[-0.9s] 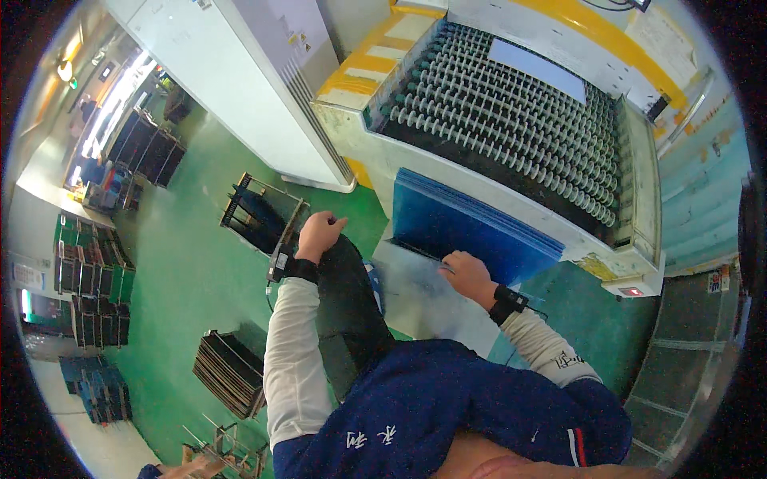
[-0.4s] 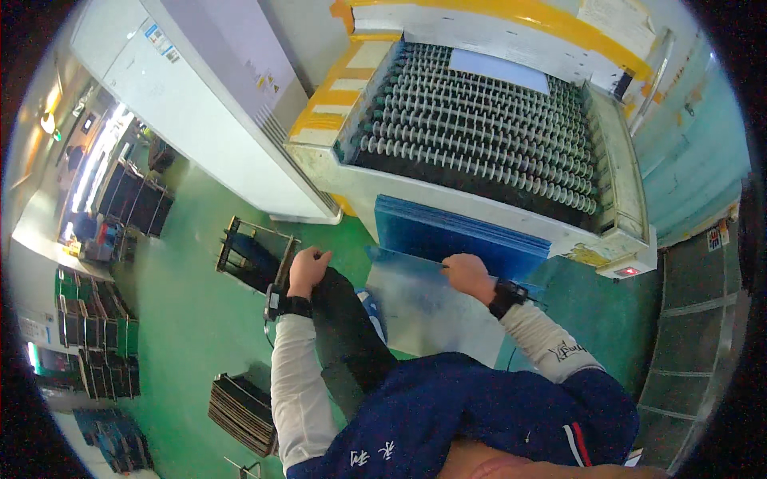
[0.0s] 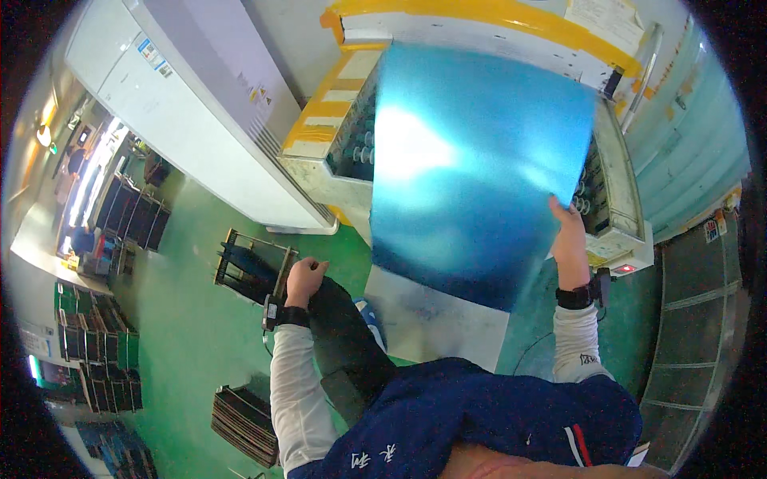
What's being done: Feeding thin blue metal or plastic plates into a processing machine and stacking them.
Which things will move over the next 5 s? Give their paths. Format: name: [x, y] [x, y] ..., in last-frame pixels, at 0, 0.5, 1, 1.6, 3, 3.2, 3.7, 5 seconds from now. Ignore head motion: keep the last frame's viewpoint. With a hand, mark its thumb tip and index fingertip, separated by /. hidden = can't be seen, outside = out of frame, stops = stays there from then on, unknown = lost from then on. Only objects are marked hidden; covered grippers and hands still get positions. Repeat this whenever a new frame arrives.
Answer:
thin blue plate: [477, 174] [483, 150] [491, 122] stops
left hand: [327, 263]/[317, 267] [327, 264]/[316, 269] [328, 262]/[317, 268] [329, 262]/[318, 268] [333, 257]/[328, 255] [349, 240]/[342, 227] [378, 238]/[364, 219] [369, 241]/[354, 226]
right hand: [547, 202]/[539, 198] [511, 196]/[510, 195] [491, 188]/[476, 191] [462, 247]/[461, 239] [518, 252]/[520, 247] [543, 263]/[545, 257] [537, 269]/[540, 262] [528, 275]/[539, 264]

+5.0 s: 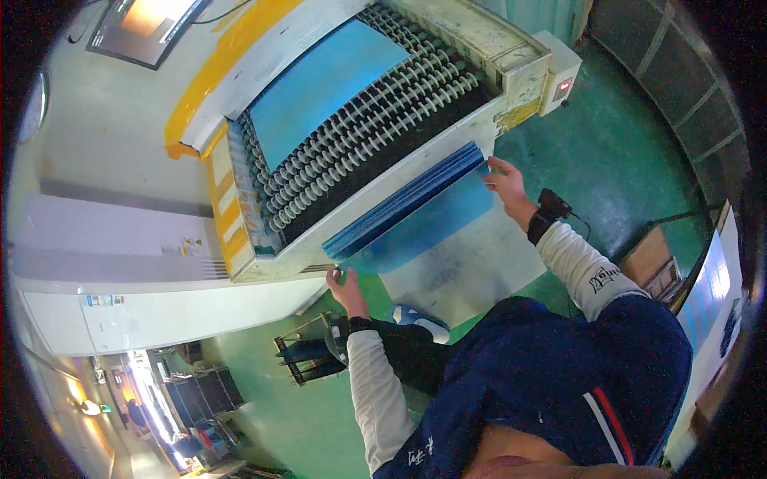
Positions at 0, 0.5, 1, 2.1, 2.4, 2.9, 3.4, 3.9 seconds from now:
thin blue plate: [419, 223] [426, 226] [428, 236] [428, 260] [418, 252] [416, 261] [416, 270] [419, 282]
left hand: [350, 269]/[332, 267] [350, 270]/[339, 275] [360, 287]/[350, 294] [369, 304]/[363, 309] [389, 284]/[383, 290] [375, 283]/[360, 294] [380, 292]/[364, 298] [389, 299]/[377, 302]
right hand: [487, 177]/[488, 158] [489, 178]/[492, 173] [481, 179]/[486, 169] [418, 255]/[435, 241] [413, 237]/[430, 227] [424, 247]/[440, 237] [437, 248]/[451, 238] [451, 258]/[460, 251]

